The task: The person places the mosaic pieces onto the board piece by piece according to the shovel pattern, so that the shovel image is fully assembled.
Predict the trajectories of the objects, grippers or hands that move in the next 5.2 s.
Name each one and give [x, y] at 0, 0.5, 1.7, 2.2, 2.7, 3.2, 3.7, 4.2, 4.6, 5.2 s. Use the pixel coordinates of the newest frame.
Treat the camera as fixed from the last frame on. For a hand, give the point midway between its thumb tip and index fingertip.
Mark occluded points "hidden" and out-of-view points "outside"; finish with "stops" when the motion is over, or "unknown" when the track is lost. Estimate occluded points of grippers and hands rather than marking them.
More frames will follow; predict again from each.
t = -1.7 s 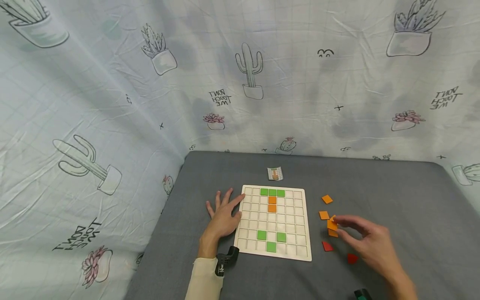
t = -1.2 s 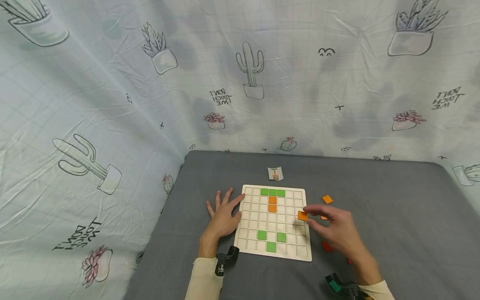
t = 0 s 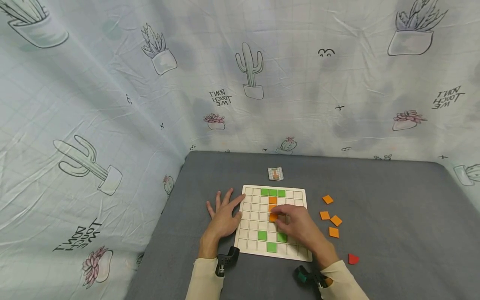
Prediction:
right hand: [271, 219] [269, 220] [271, 220] [295, 224] [342, 231] [348, 231] [337, 227] [336, 224] [335, 223] [341, 226]

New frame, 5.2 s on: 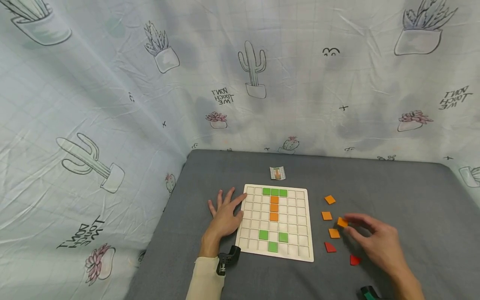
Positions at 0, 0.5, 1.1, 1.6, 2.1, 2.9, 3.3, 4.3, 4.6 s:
orange square mosaic tile: [343, 223] [332, 224] [310, 222] [292, 220] [277, 225] stops
right hand: [344, 225] [333, 226] [311, 223] [293, 222] [278, 227] [272, 228] [272, 228] [301, 226] [325, 229]

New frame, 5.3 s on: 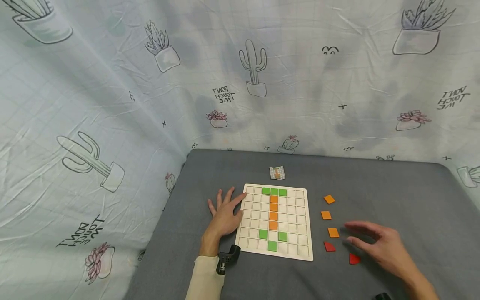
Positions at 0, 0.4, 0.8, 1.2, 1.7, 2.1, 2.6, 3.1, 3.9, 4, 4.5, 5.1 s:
orange square mosaic tile: [334, 232] [334, 232] [334, 232] [334, 232] [333, 232] [332, 231] [333, 228] [334, 228] [320, 224] [317, 224] [302, 227] [290, 228]
right hand: [345, 235] [340, 234] [337, 234] [336, 234] [335, 233] [334, 232] [335, 231] [336, 230] [322, 228] [319, 227] [304, 230] [292, 230]

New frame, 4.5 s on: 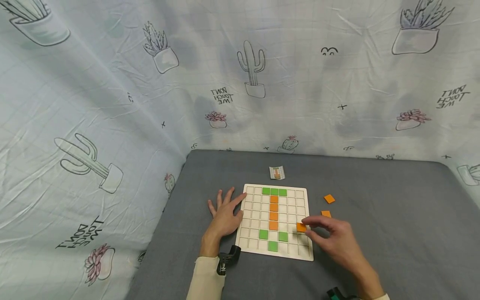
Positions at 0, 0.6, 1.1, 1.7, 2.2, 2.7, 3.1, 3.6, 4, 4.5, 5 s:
orange square mosaic tile: [301, 227] [290, 228] [283, 230] [277, 234] stops
right hand: [304, 230] [291, 231] [284, 233] [278, 236] [274, 240] [271, 241] [271, 241] [271, 242] [275, 238] [298, 230] [325, 233]

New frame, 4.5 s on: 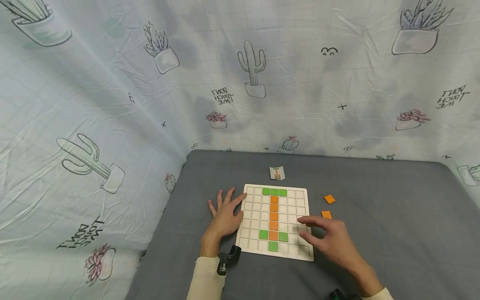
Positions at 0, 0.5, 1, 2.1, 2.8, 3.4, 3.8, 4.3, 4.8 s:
right hand: [298, 230] [325, 233] [346, 230] [345, 222] [331, 216] [327, 216] [327, 217] [334, 218] [328, 221]

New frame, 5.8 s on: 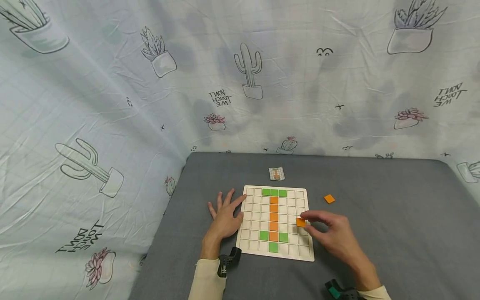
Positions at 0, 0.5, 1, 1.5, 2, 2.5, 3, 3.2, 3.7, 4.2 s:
orange square mosaic tile: [301, 223] [292, 226] [285, 227] stops
right hand: [302, 225] [292, 227] [286, 229] [283, 230] [282, 229] [282, 229] [282, 229] [282, 229] [290, 224] [312, 219]

